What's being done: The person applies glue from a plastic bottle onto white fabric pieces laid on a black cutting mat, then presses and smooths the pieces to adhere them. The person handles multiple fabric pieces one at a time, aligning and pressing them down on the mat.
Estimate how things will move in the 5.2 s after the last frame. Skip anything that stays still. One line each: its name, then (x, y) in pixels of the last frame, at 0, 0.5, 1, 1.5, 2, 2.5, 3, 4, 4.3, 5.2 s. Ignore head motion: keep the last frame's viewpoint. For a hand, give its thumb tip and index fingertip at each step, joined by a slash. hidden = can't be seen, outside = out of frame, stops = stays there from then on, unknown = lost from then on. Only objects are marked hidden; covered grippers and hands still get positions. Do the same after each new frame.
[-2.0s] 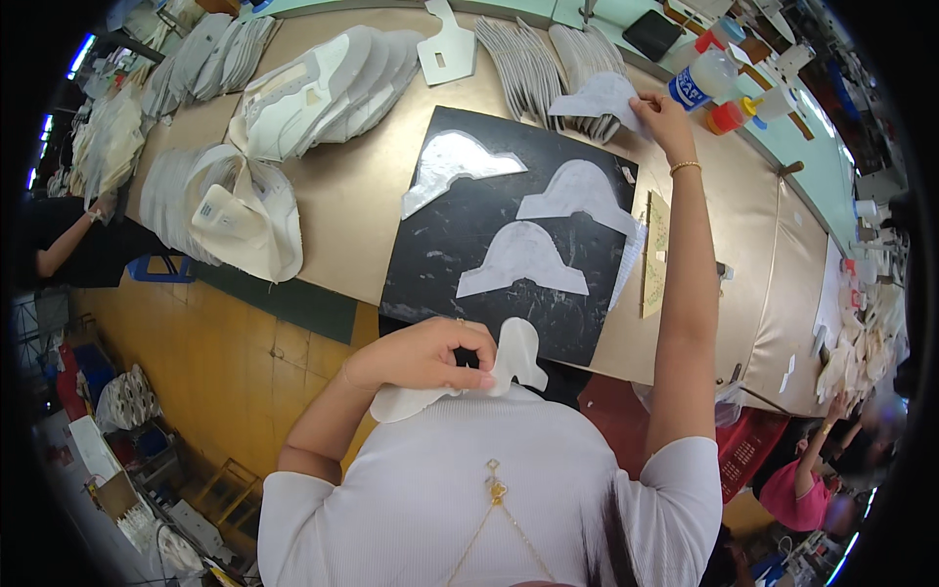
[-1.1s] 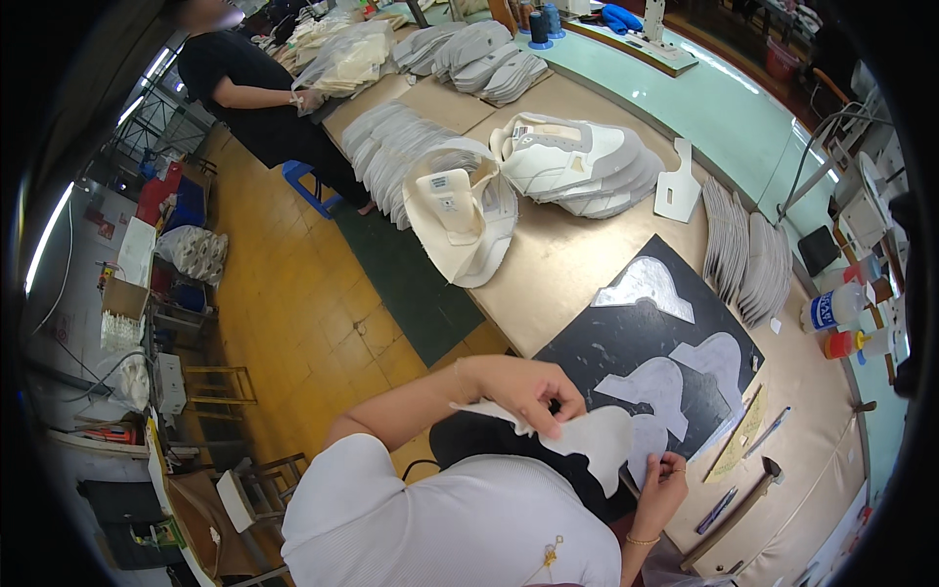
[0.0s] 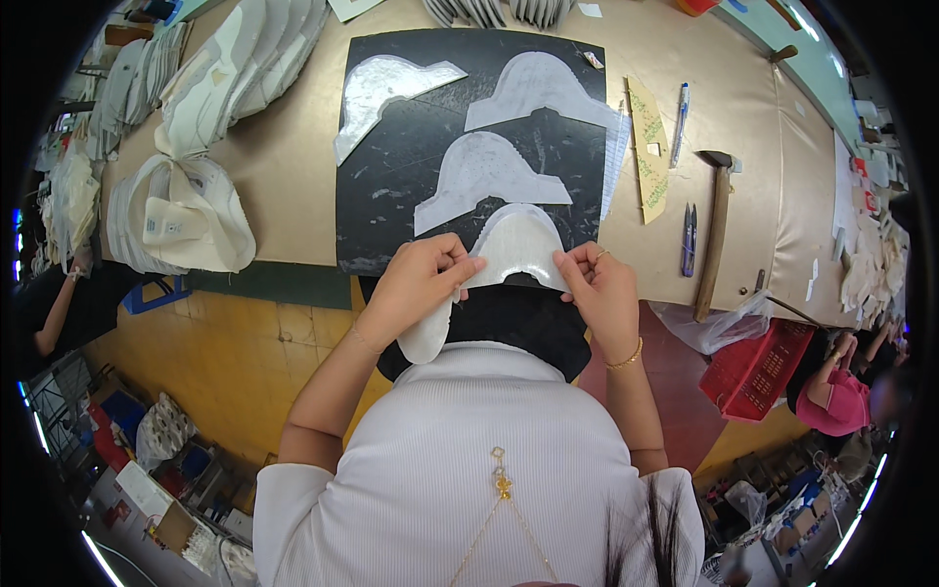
white arch-shaped adhesive piece: (519, 245) (518, 241) (518, 240) (518, 240) (518, 241) (539, 243) (486, 263) (509, 228) stops
white arch-shaped adhesive piece: (425, 335) (440, 336) (440, 335) (440, 334) (428, 335) (405, 335) (403, 334) (371, 296) (372, 285) (409, 352)
right hand: (557, 255)/(562, 268) (555, 253)/(566, 264) (555, 252)/(566, 263) (555, 252)/(565, 263) (553, 254)/(568, 259) (453, 307)/(455, 239) (467, 297)/(494, 222) (567, 282)/(615, 225) (488, 266)/(526, 195) (589, 269)/(623, 225)

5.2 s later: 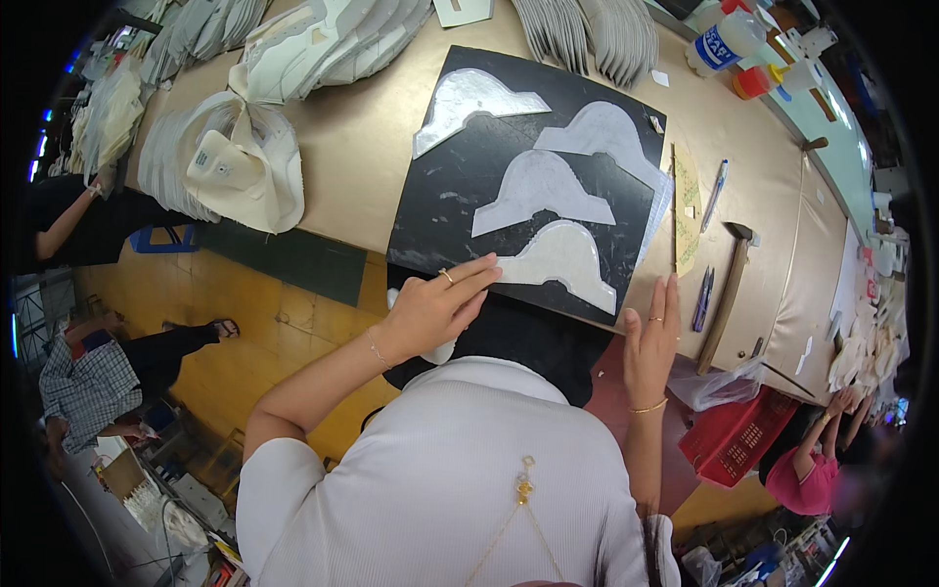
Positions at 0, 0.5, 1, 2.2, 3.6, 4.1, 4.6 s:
grey arch-shaped fabric piece: (562, 254) (562, 254) (562, 253) (462, 83) stops
white arch-shaped adhesive piece: (562, 257) (562, 257) (564, 257) (462, 85) stops
white arch-shaped adhesive piece: (437, 351) (459, 267) (468, 232) (499, 242) (497, 273) (565, 246) (604, 237)
left hand: (479, 292)/(497, 268) (435, 196)/(453, 214) (423, 190)/(438, 206) (450, 239)/(441, 216) (482, 254)/(464, 223) (527, 248)/(509, 218) (563, 251)/(571, 211)
right hand: (615, 310)/(652, 276) (606, 305)/(629, 291) (591, 307)/(620, 294) (514, 249)/(520, 220) (780, 385)/(778, 386) (690, 390)/(693, 400) (674, 340)/(681, 336)

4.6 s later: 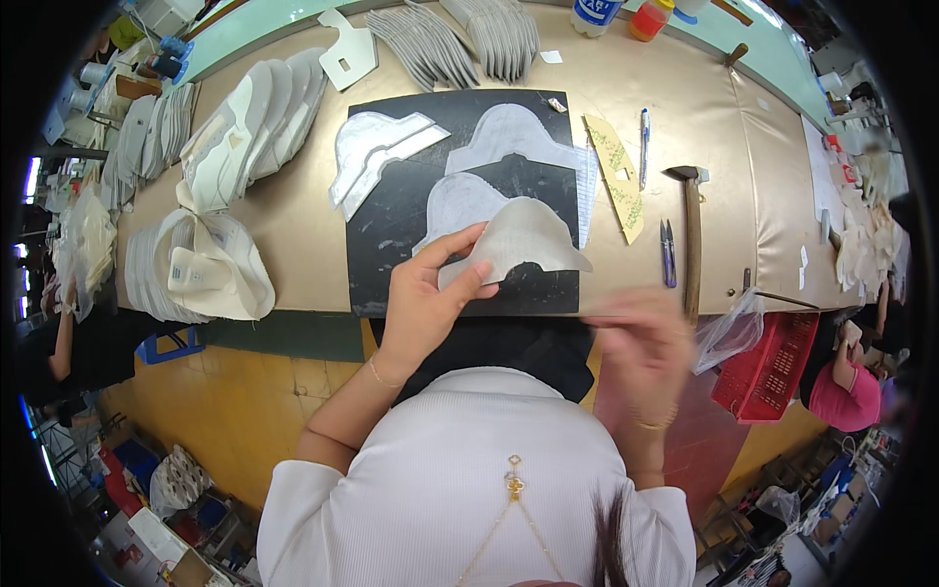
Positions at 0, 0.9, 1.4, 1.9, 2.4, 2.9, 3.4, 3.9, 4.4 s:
white arch-shaped adhesive piece: (525, 236) (523, 240) (498, 312) (488, 270) (477, 230) (502, 236) (527, 243) (518, 238) (509, 232)
left hand: (488, 263)/(488, 224) (475, 283)/(498, 258) (491, 270)/(492, 262) (489, 251)/(484, 240) (483, 235)/(477, 218) (496, 243)/(498, 228) (490, 251)/(496, 234) (500, 247)/(496, 230) (491, 251)/(491, 220)
right hand: (627, 311)/(632, 305) (506, 274)/(509, 269) (508, 270)/(515, 269) (500, 232)/(507, 232) (498, 223)/(508, 225) (497, 221)/(517, 219) (505, 220)/(527, 225) (503, 224)/(521, 213) (516, 231)/(527, 197)

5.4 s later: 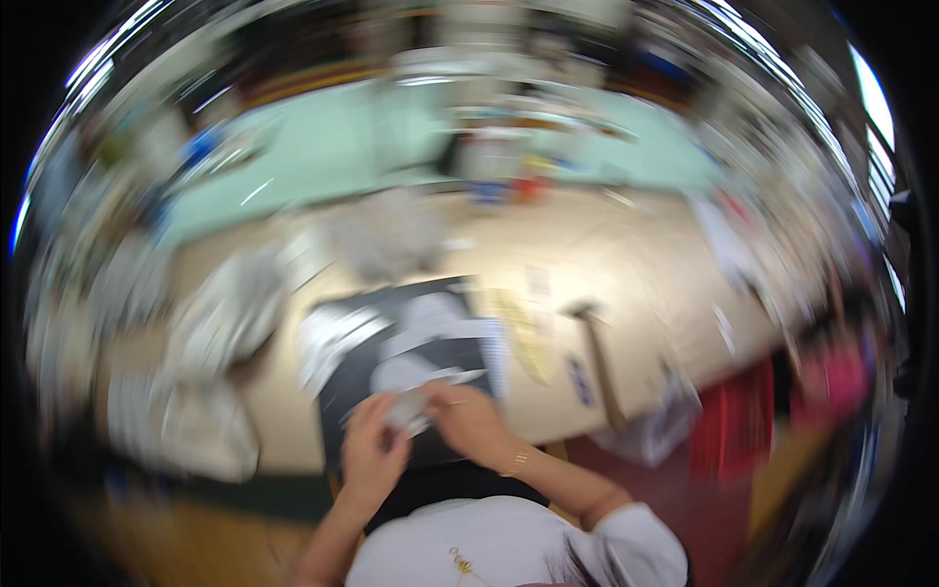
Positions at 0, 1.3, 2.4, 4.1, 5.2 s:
white arch-shaped adhesive piece: (408, 411) (445, 388) (453, 402) (446, 486) (427, 408)
left hand: (402, 432)/(393, 395) (423, 426)/(426, 366) (432, 457)/(432, 390) (399, 436)/(452, 442) (410, 417)/(401, 434)
right hand: (430, 409)/(423, 396) (487, 377)/(489, 367) (640, 441)/(648, 437) (463, 473)/(454, 468) (458, 405)/(462, 406)

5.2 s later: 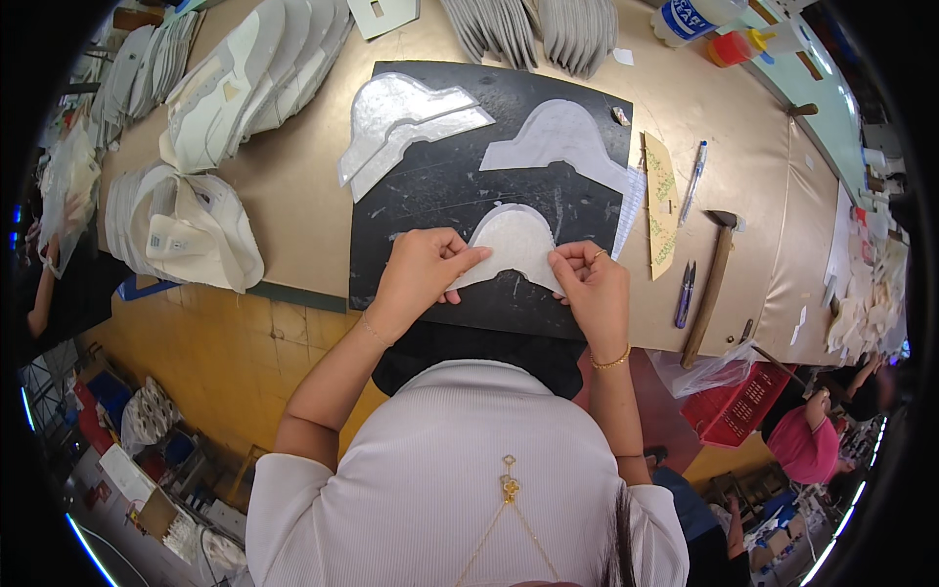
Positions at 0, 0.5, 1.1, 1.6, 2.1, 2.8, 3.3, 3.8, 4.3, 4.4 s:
left hand: (487, 251)/(467, 266) (488, 250)/(465, 267) (486, 248)/(465, 265) (486, 246)/(464, 265) (491, 249)/(463, 263) (450, 263)/(436, 274) (451, 263)/(437, 275) (498, 315)/(506, 283) stops
right hand: (553, 256)/(555, 256) (554, 252)/(558, 256) (552, 253)/(555, 256) (551, 252)/(555, 256) (565, 273)/(581, 253) (573, 277)/(585, 260) (573, 279)/(584, 261) (527, 240)/(517, 229) (503, 200)/(496, 183) (532, 165)/(536, 142)

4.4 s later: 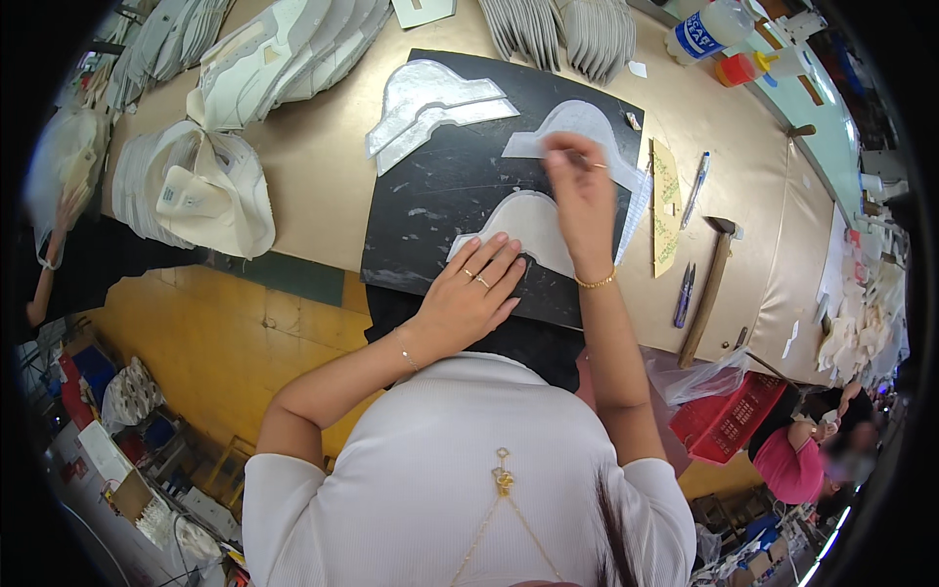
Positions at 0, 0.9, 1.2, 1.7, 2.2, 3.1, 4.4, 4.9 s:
grey arch-shaped fabric piece: (420, 85) (420, 85) (420, 85) (421, 86) (409, 92) (478, 167) (471, 164) (430, 172)
white arch-shaped adhesive piece: (420, 87) (420, 87) (420, 87) (421, 87) (409, 94) (478, 167) (471, 166) (430, 174)
left hand: (511, 302)/(519, 266) (512, 272)/(516, 217) (450, 280)/(431, 221) (384, 130)/(371, 135) (377, 137)/(364, 140) (442, 243)/(442, 209) (431, 243)/(444, 232) (348, 251)/(359, 235)
right hand: (551, 157)/(555, 138) (518, 289)/(553, 227) (516, 287)/(544, 229) (476, 279)/(494, 213) (496, 259)/(509, 214) (457, 228)/(463, 223) (454, 243)/(470, 238) (613, 139)/(619, 160)

